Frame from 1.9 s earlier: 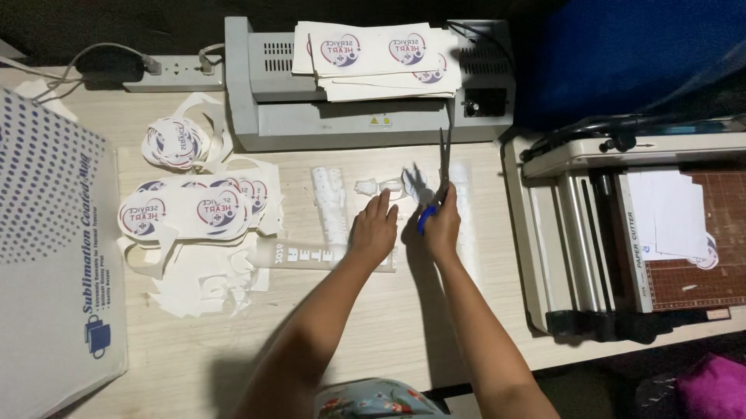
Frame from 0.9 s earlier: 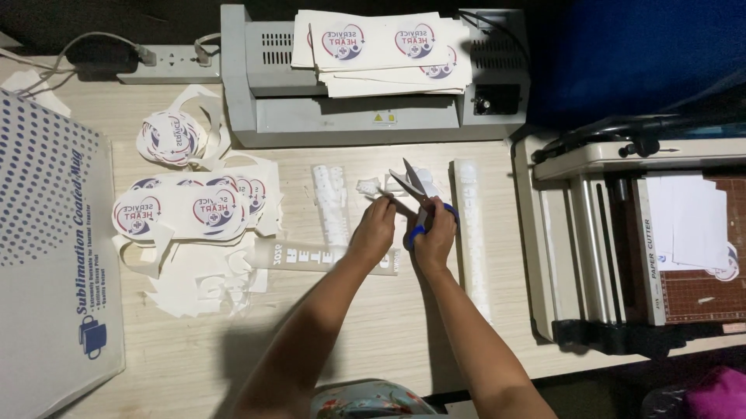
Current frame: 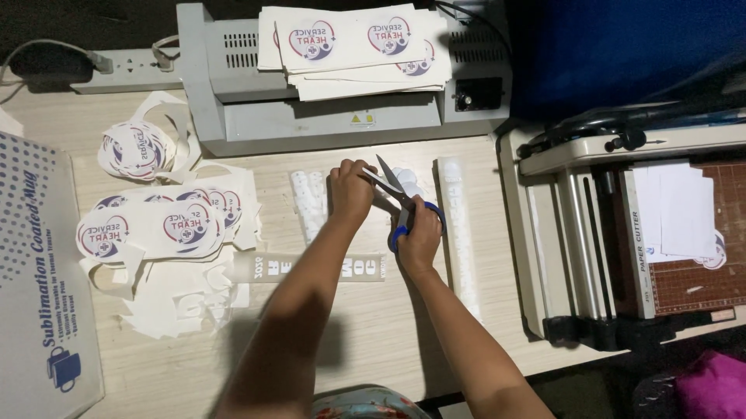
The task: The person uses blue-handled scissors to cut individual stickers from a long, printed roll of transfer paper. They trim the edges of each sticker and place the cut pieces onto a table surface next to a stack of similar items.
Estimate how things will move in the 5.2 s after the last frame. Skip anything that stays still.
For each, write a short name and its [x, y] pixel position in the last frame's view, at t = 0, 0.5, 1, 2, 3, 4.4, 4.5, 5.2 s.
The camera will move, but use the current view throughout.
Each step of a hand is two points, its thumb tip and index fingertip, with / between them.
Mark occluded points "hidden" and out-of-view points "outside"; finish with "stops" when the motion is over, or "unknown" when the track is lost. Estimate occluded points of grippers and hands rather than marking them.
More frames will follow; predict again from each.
blue-handled scissors: [407, 203] [412, 203] [411, 202] [407, 203] [373, 247] [404, 260] [397, 260] [321, 354]
long translucent lettered strip: [311, 268] [311, 268] [311, 268] [311, 268] [311, 268] [291, 257] [314, 272] [241, 286]
left hand: [370, 178]/[375, 174] [372, 181]/[373, 172] [369, 192]/[375, 185] [400, 178]/[403, 184] [176, 314]/[166, 298] [356, 326]/[363, 305] [358, 329]/[368, 307] [300, 307]/[279, 276]
right hand: [408, 228]/[417, 197] [404, 223]/[423, 198] [411, 227]/[423, 196] [412, 229]/[419, 197] [376, 270]/[378, 240] [373, 305]/[383, 261] [368, 310]/[376, 261] outside/[308, 333]

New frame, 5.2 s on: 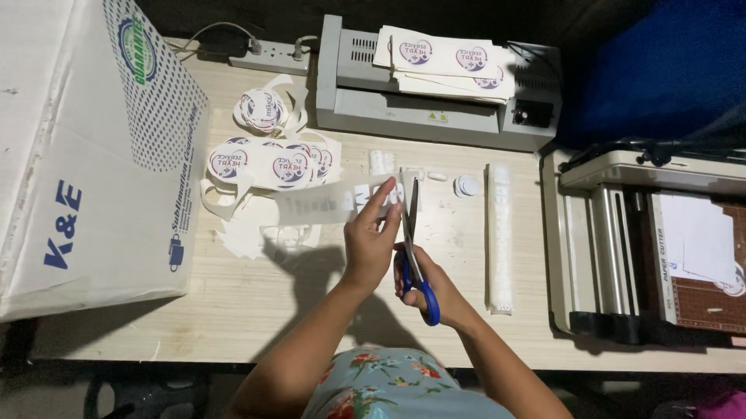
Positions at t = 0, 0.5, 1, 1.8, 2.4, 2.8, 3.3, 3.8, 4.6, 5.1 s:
blue-handled scissors: [409, 248] [411, 250] [417, 252] [407, 262] [424, 267] [447, 224] [452, 227] [476, 222] [468, 216] [422, 248]
long translucent lettered strip: [347, 200] [355, 203] [370, 207] [363, 215] [351, 211] [370, 226] [375, 236] [366, 234] [352, 253] [352, 253]
small white word sticker: hidden hidden hidden hidden hidden hidden hidden [441, 235] [428, 227] [402, 204]
left hand: [399, 210]/[392, 180] [404, 212]/[397, 184] [409, 219]/[407, 194] [402, 223]/[402, 200] [393, 213]/[383, 195] [410, 234]/[403, 219] [406, 237]/[404, 226] [397, 240]/[400, 231] [424, 231]/[419, 232] [411, 205]/[409, 206]
right hand: [409, 301]/[391, 247] [396, 291]/[396, 258] [401, 286]/[403, 257] [389, 292]/[395, 267] [420, 292]/[408, 271] [419, 238]/[434, 222] [428, 241]/[439, 227] [448, 230]/[463, 217] [439, 231]/[454, 212] [422, 303]/[406, 243]

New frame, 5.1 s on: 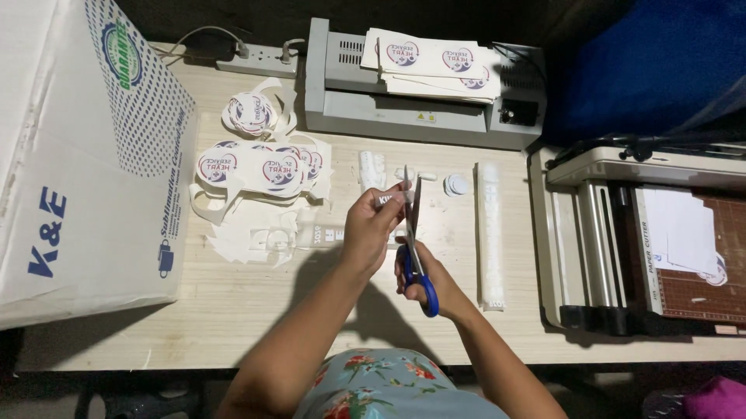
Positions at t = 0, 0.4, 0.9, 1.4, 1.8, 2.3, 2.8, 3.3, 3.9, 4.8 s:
blue-handled scissors: [411, 241] [412, 241] [410, 245] [466, 214] [468, 209] [411, 256] [407, 254] [405, 257] [420, 257] [469, 207]
small white word sticker: [390, 199] [394, 201] [393, 200] [424, 216] [430, 216] [401, 194] [400, 196] [398, 200] [419, 213] [416, 224]
left hand: [399, 199]/[398, 201] [402, 200]/[399, 206] [397, 197]/[398, 198] [421, 216]/[426, 212] [426, 224]/[427, 222] [397, 193]/[398, 199] [395, 193]/[398, 198] [395, 194]/[396, 198] [418, 211]/[417, 214] [427, 230]/[426, 229]
right hand: [413, 293]/[396, 238] [414, 295]/[393, 244] [393, 286]/[395, 253] [426, 246]/[440, 213] [432, 233]/[445, 205] [413, 308]/[396, 254] [405, 298]/[390, 260] [389, 294]/[391, 265] [398, 291]/[403, 265] [435, 226]/[446, 204]

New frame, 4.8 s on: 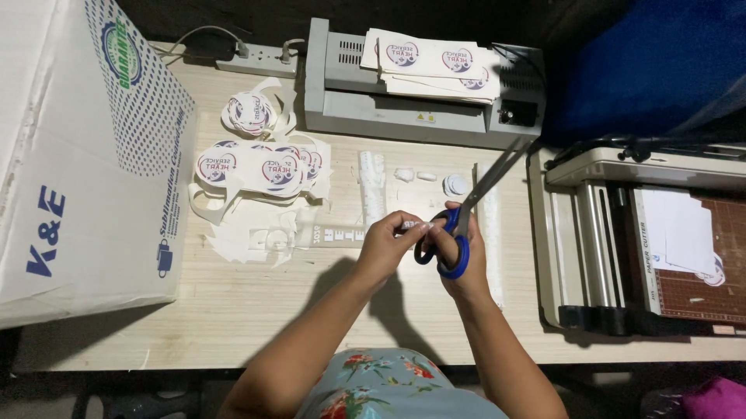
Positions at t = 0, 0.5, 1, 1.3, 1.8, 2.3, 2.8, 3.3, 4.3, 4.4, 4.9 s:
blue-handled scissors: [467, 207] [410, 243] [406, 245] [411, 252] [461, 214] [459, 207] [461, 207] [458, 209] [419, 218] [419, 216] [443, 218]
long translucent lettered strip: [351, 235] [351, 235] [351, 235] [351, 235] [351, 235] [351, 235] [351, 235] [351, 235] [358, 232] [358, 227] [385, 186]
small white word sticker: [415, 225] [385, 198] [385, 200] [390, 202] [435, 210] [437, 198] hidden hidden [426, 174] stops
left hand: [426, 230]/[425, 229] [395, 194]/[394, 198] [393, 196]/[392, 200] [397, 200]/[393, 204] [431, 230]/[424, 232] [435, 215]/[436, 209] [426, 184]/[427, 183] [421, 187]/[423, 185] [395, 288]/[390, 279] [394, 282]/[389, 276] [383, 224]/[384, 216]
right hand: [434, 227]/[445, 205] [408, 293]/[392, 249] [392, 284]/[392, 256] [397, 290]/[398, 263] [438, 228]/[449, 213] [436, 219]/[444, 209] [441, 220]/[459, 211] [440, 221]/[457, 211] [411, 236]/[418, 222] [409, 238]/[415, 221] [415, 240]/[425, 219]

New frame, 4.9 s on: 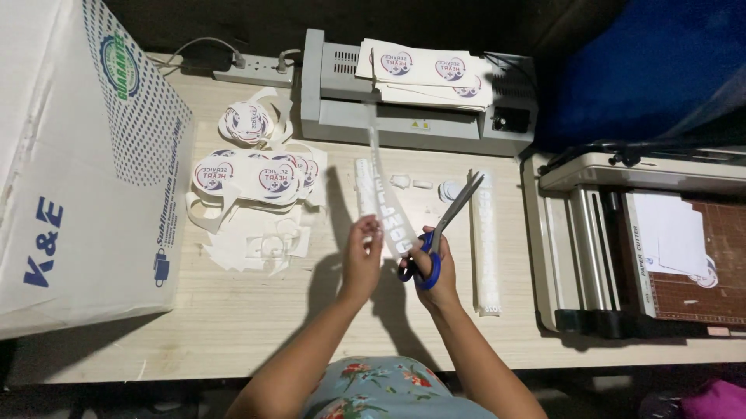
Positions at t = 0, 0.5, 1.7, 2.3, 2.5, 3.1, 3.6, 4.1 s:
blue-handled scissors: [441, 228] [451, 213] [426, 220] [396, 253] [393, 255] [388, 255] [375, 258] [369, 260]
long translucent lettered strip: [384, 198] [374, 221] [341, 198] [348, 202] [339, 208] [339, 219] [330, 222] [308, 226]
left hand: [382, 234]/[383, 226] [336, 214]/[337, 206] [366, 200]/[369, 203] [368, 203]/[371, 191] [368, 202]/[371, 191] [368, 215]/[372, 208] [355, 217]/[356, 209] [334, 216]/[335, 211]
right hand: [413, 250]/[423, 229] [424, 238]/[428, 218] [419, 262]/[409, 215] [403, 310]/[378, 257] [396, 306]/[377, 260] [383, 297]/[374, 263] [365, 287]/[366, 266] [384, 302]/[359, 273]

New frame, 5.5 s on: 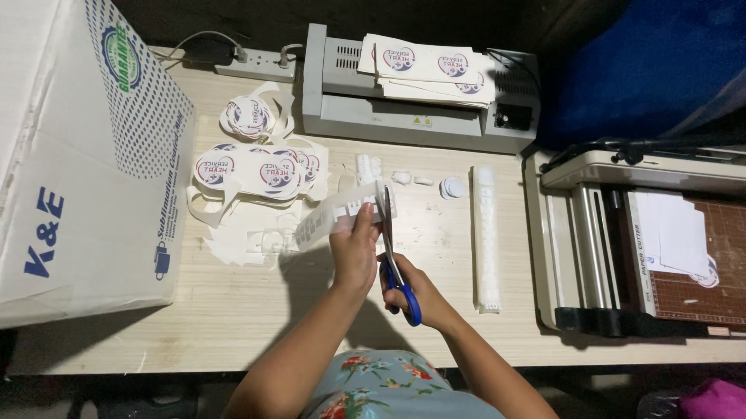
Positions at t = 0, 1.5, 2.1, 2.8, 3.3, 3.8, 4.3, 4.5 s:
blue-handled scissors: [389, 254] [399, 272] [429, 214] [447, 214] [414, 226] [390, 246] [377, 249] [367, 253]
long translucent lettered strip: [339, 211] [342, 198] [374, 226] [384, 224] [395, 239] stops
small 2026 sticker: [388, 203] hidden hidden hidden [377, 202] [367, 200] [352, 202] [339, 209]
left hand: [365, 206]/[373, 201] [366, 203]/[365, 198] [395, 239]/[393, 239] [391, 241]/[404, 257] [381, 208]/[381, 207] [370, 202]/[370, 197] [354, 203]/[352, 203] [342, 209]/[341, 206]
right hand: [388, 297]/[376, 260] [432, 301]/[387, 283] [409, 230]/[415, 216] [425, 227]/[431, 214] [410, 252]/[403, 223] [396, 297]/[376, 257] [370, 290]/[365, 260] [357, 292]/[357, 266]

